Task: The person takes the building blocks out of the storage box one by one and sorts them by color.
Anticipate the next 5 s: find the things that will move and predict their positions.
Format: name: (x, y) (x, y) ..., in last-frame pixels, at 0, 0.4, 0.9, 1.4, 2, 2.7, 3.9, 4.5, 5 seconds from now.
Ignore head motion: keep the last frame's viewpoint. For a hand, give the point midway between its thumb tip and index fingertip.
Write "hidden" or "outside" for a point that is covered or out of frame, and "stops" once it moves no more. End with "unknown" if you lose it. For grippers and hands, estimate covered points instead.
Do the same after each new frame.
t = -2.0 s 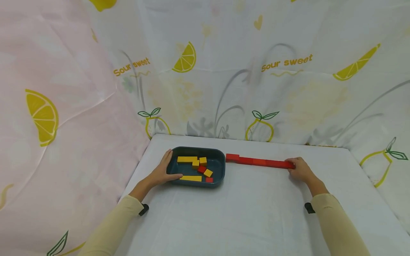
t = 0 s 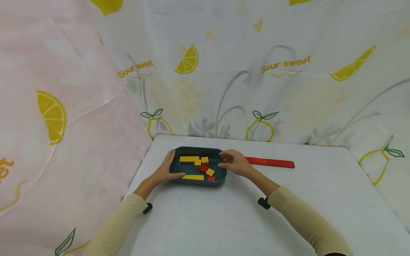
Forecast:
red cube block: (204, 169) (204, 169) (204, 168) (203, 169) (202, 169) (201, 170) (201, 163) (249, 151) (289, 154)
right hand: (215, 161) (197, 169) (195, 168) (197, 170) (197, 170) (195, 171) (194, 164) (243, 153) (283, 155)

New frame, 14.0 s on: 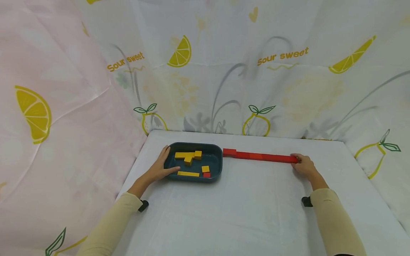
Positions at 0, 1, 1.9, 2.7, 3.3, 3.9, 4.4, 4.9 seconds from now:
red cube block: (206, 175) (206, 175) (206, 175) (206, 175) (206, 174) (204, 172) (204, 171) (201, 168)

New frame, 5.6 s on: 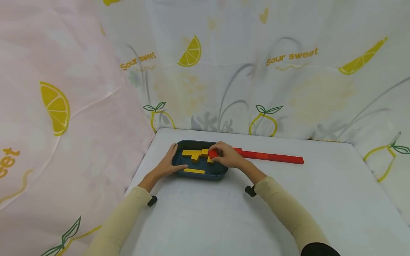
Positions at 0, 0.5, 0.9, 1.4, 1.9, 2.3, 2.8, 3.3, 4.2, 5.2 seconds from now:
red cube block: (213, 154) (242, 149) (266, 148) (305, 152) (308, 161) stops
right hand: (207, 156) (236, 150) (262, 150) (301, 155) (306, 163) stops

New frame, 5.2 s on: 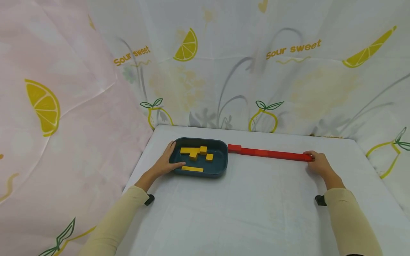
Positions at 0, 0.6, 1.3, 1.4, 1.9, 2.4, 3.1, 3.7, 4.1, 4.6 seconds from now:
long yellow block: (193, 169) (193, 169) (193, 169) (193, 169) (193, 169) (193, 169) (193, 169) (191, 167) (192, 163) (202, 151)
right hand: (306, 159) (305, 159) (306, 159) (306, 159) (313, 157) (250, 140) (192, 169) (192, 169) (191, 166) (202, 154)

